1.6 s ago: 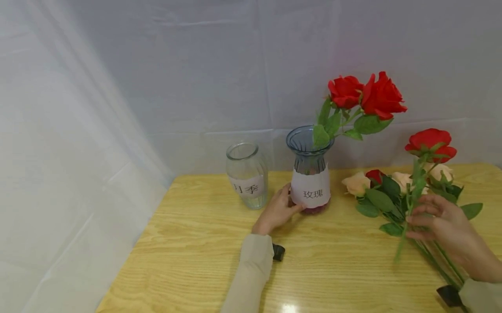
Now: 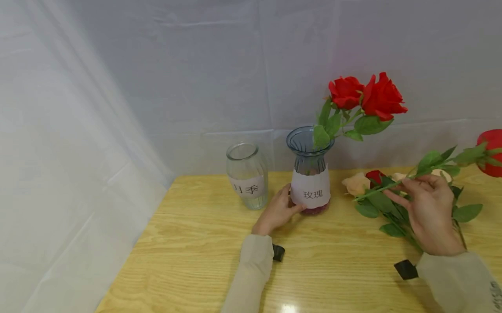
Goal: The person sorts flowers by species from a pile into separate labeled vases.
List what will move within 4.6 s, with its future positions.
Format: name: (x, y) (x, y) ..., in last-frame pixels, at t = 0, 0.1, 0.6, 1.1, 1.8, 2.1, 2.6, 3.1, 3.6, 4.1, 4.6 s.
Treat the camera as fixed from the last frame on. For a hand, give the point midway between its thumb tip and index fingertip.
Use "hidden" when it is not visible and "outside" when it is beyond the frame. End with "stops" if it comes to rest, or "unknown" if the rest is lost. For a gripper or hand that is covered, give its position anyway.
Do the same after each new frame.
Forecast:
open bright red rose: (455, 160) (455, 160) (459, 161) (456, 157) (449, 149) (445, 143) (443, 141) (436, 136) (431, 114) (399, 83) hidden
right hand: (397, 176) (396, 174) (401, 171) (400, 161) (390, 150) (384, 144) (373, 137) (355, 133) (340, 130) (326, 127) unknown

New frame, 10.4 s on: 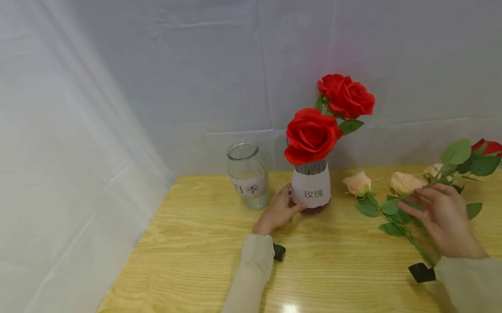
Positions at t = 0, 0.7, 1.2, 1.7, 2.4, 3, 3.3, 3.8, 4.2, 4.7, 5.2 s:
dark red rosebud stem: (453, 165) (452, 158) (448, 150) (441, 137) (440, 128) (435, 111) (424, 94) (362, 83) (384, 108) (384, 107) (341, 110)
right hand: (408, 184) (405, 170) (391, 153) (376, 141) (374, 131) (366, 126) (344, 128) (322, 137) (321, 134) (337, 132) (322, 138)

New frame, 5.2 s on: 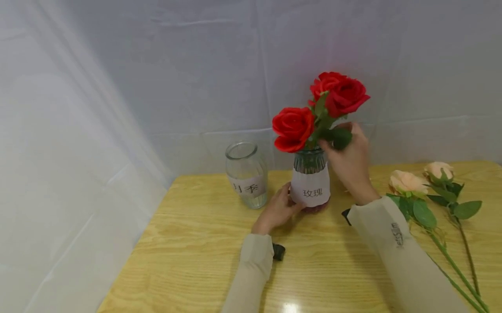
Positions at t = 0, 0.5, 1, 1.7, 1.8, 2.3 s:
left hand: (291, 190) (291, 191) (283, 197) (245, 198) (241, 197) (232, 192)
right hand: (321, 136) (322, 140) (357, 153) (406, 174) (411, 175) (426, 191)

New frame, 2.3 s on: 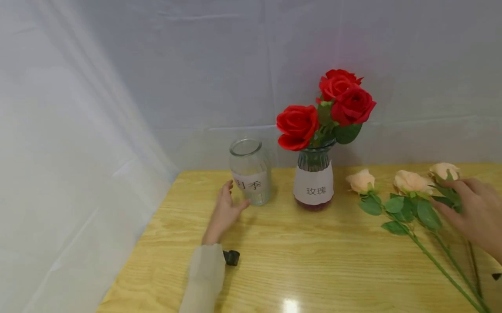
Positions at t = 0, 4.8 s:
peach rose with dark stem: (455, 197) (469, 165)
left hand: (235, 189) (247, 188)
right hand: (431, 192) (444, 190)

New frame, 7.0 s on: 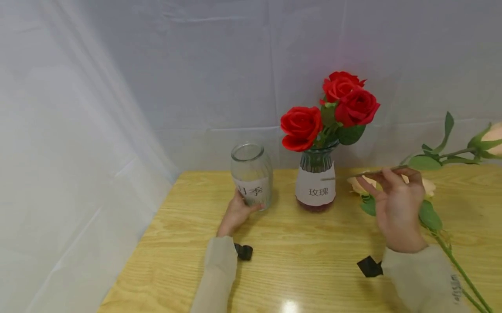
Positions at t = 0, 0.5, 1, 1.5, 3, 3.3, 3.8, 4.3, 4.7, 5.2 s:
peach rose with dark stem: (435, 157) (429, 160) (415, 163) (396, 168) (354, 157) (339, 150) (303, 134) (256, 113) (235, 123) (248, 136)
right hand: (380, 165) (368, 161) (353, 159) (333, 160) (283, 156) (275, 153) (260, 150) (249, 144) (246, 149) (257, 155)

